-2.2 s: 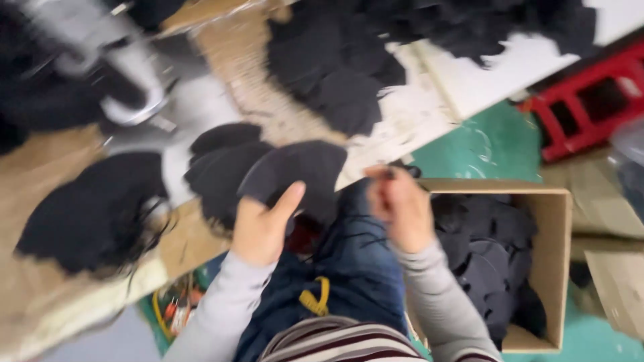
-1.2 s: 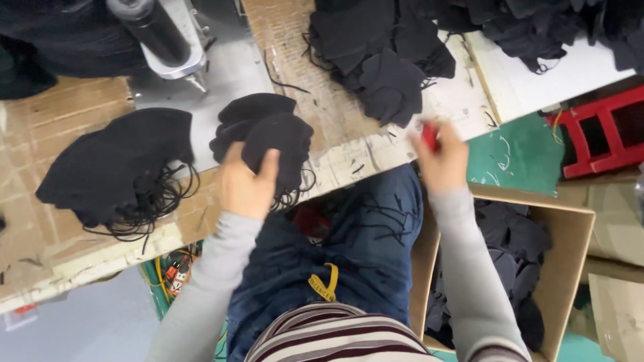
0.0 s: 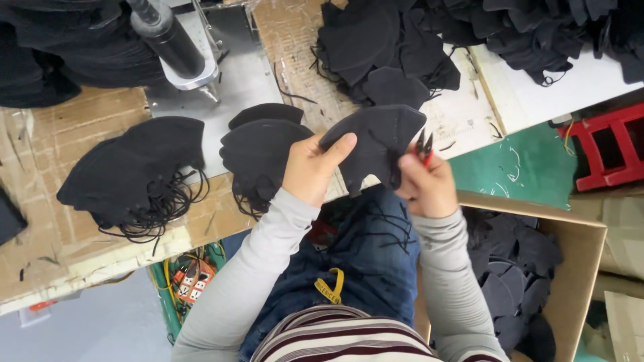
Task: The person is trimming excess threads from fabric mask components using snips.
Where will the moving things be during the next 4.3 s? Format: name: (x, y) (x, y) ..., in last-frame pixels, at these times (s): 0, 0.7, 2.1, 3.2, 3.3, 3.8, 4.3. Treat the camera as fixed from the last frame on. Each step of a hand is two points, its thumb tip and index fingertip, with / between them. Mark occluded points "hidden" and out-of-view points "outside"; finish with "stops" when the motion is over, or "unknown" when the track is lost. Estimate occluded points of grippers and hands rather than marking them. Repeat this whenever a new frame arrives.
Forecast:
red-handled thread snips: (424, 151) (384, 211) (383, 227) (426, 156) (413, 169) (392, 108) (448, 136)
black fabric mask: (374, 141) (369, 147) (356, 173) (391, 171) (376, 174) (277, 161) (255, 159)
black fabric mask: (394, 88) (394, 88) (394, 88) (394, 88) (394, 88) (394, 89) (392, 129)
left hand: (350, 140)/(357, 135) (352, 167)/(352, 166) (339, 182)/(351, 166) (367, 170)/(363, 150) (360, 171)/(356, 156) (262, 163)/(234, 143) (335, 177)/(318, 140)
right hand: (408, 158)/(407, 155) (375, 219)/(377, 193) (385, 230)/(387, 206) (408, 165)/(415, 169) (395, 184)/(397, 178) (374, 112)/(403, 97) (425, 142)/(433, 145)

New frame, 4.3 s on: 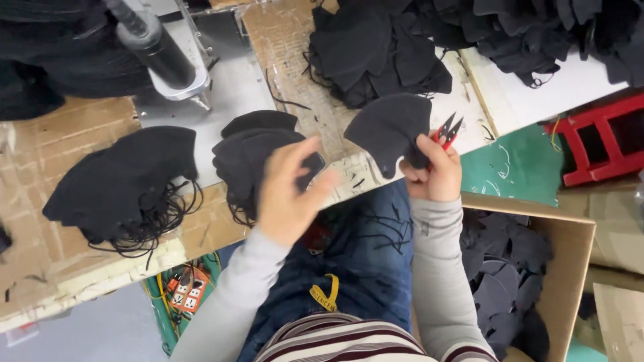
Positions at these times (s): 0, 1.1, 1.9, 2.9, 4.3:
red-handled thread snips: (447, 134) (357, 201) (399, 216) (371, 205) (484, 201)
black fabric mask: (390, 129) (345, 151) (333, 158) (323, 152) (407, 219)
left hand: (334, 177)/(316, 141) (344, 156)/(344, 147) (334, 158)/(328, 143) (308, 149)/(307, 134) (391, 220)/(386, 209)
right hand: (423, 140)/(432, 143) (350, 208)/(356, 183) (387, 220)/(387, 195) (365, 213)/(368, 186) (496, 190)/(471, 178)

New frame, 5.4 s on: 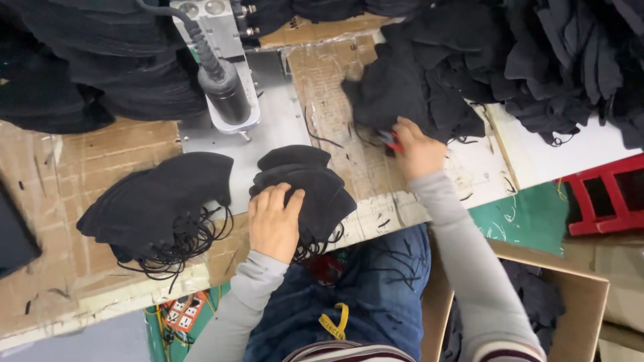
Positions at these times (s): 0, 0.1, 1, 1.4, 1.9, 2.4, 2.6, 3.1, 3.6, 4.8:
red-handled thread snips: (391, 142) (413, 163) (469, 155) (465, 163) (448, 149) (454, 176) (488, 198) (469, 335) (408, 262) (429, 231)
bunch of black fabric masks: (390, 93) (387, 113) (397, 129) stops
black fabric mask: hidden hidden (434, 138) (400, 181) (306, 198) stops
black fabric mask: hidden hidden hidden hidden (416, 143) (403, 187) (398, 199) (336, 223) (378, 249) (359, 252)
left hand: (293, 215)/(301, 191) (292, 217)/(300, 192) (295, 206)/(283, 186) (387, 195)/(391, 181) (287, 200)/(269, 189) (361, 209)/(339, 169) (372, 199)/(372, 191) (291, 228)/(289, 227) (338, 253)/(323, 215) (332, 245)/(335, 215)
right hand: (400, 140)/(400, 128) (418, 159)/(412, 145) (444, 155)/(454, 152) (428, 178)/(428, 166) (427, 152)/(451, 137) (429, 182)/(432, 176) (453, 197)/(445, 199) outside (383, 266)/(391, 270) (407, 235)/(409, 229)

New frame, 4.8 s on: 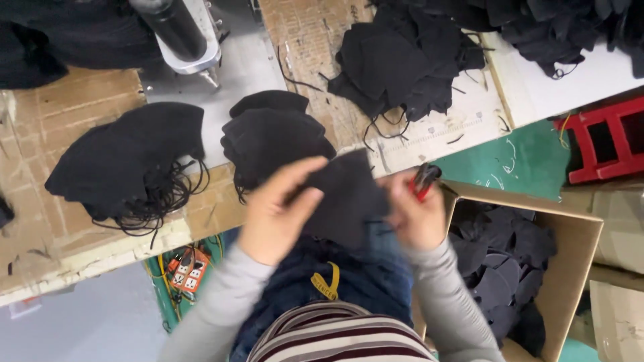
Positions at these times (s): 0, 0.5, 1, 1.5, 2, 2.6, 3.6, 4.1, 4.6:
red-handled thread snips: (423, 183) (433, 79) (435, 91) (441, 169) (445, 115) (430, 73) (474, 129) (504, 166) (488, 213)
black fabric mask: (344, 196) (293, 144) (288, 128) (288, 128) (288, 128) hidden hidden hidden hidden
black fabric mask: hidden (388, 81) (397, 89) (385, 172) (312, 160) (290, 132) stops
black fabric mask: hidden hidden hidden hidden hidden (392, 74) (400, 133) (435, 160) (418, 211)
left hand: (320, 198)/(322, 166) (270, 158)/(284, 140) (256, 161)/(273, 138) (361, 196)/(344, 137) (291, 169)/(281, 134) (268, 156)/(227, 110) (374, 137)/(381, 128) (350, 152)/(358, 140) (401, 198)/(395, 149)
right hand: (400, 188)/(401, 181) (408, 91)/(428, 78) (412, 102)/(433, 84) (413, 187)/(422, 170) (419, 122)/(418, 119) (411, 86)/(428, 72) (449, 138)/(441, 129) (472, 163)/(479, 159) (458, 216)/(461, 207)

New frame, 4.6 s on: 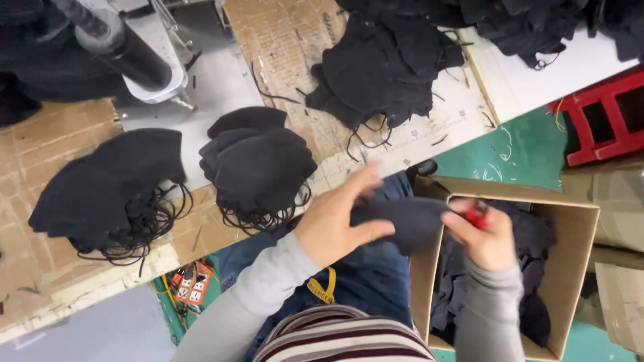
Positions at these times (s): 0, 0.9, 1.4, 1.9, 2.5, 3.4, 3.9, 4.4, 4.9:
red-handled thread snips: (477, 214) (403, 197) (440, 185) (400, 188) (417, 152) (430, 147) (399, 206) (412, 214) (372, 184)
black fabric mask: (404, 221) (377, 197) (357, 208) (304, 191) (257, 174) (257, 174) (257, 174) (257, 174) hidden
black fabric mask: hidden hidden hidden hidden (372, 115) (358, 156) (339, 158) (326, 150) (274, 165)
left hand: (385, 210)/(376, 162) (362, 225)/(354, 206) (310, 189)/(312, 188) (277, 189)/(279, 157) (255, 175)/(250, 152) (345, 169)/(352, 154) (328, 166)/(329, 144) (315, 167)/(316, 141) (268, 181)/(262, 164)
right hand: (448, 219)/(451, 210) (376, 217)/(383, 206) (415, 196)/(421, 193) (373, 192)/(374, 190) (393, 148)/(395, 139) (403, 158)/(405, 154) (368, 198)/(369, 185) (380, 230)/(379, 233) (357, 183)/(357, 181)

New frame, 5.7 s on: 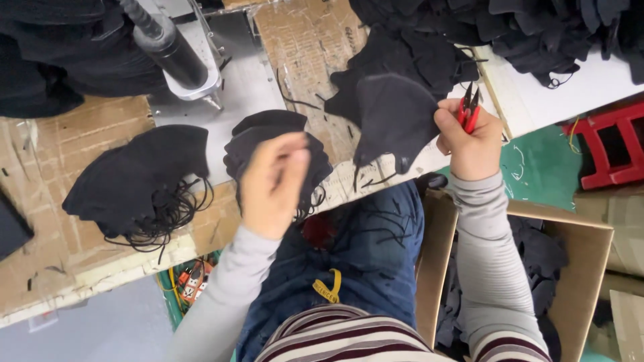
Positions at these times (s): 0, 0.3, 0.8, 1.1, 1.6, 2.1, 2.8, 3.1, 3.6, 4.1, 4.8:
red-handled thread snips: (468, 111) (478, 122) (478, 174) (512, 287) (378, 105) (444, 154) (509, 276) (522, 213) (433, 165) (438, 188) (410, 209)
black fabric mask: (394, 119) (388, 141) (418, 164) (506, 275) hidden hidden hidden hidden hidden hidden hidden
black fabric mask: hidden hidden hidden hidden (358, 94) (402, 144) (482, 267) hidden hidden hidden hidden
black fabric mask: hidden hidden hidden hidden hidden hidden hidden hidden (399, 136) (399, 168) (391, 172)
left hand: (303, 156)/(298, 138) (365, 156)/(349, 174) (384, 181)/(381, 178) (340, 121)/(339, 118) (282, 128)/(282, 119) (393, 150)/(356, 93) (411, 263)/(410, 269) (351, 256)/(354, 236) (367, 193)/(366, 177) (368, 194)/(373, 200) (387, 191)/(386, 190)
right hand: (441, 114)/(441, 110) (455, 119)/(454, 108) (450, 173)/(457, 181) (492, 279)/(524, 282) (364, 112)/(395, 80) (422, 163)/(433, 165) (498, 268)/(506, 274) (503, 201)/(501, 202) (417, 170)/(416, 174) (426, 198)/(427, 202) (406, 216)/(409, 194)

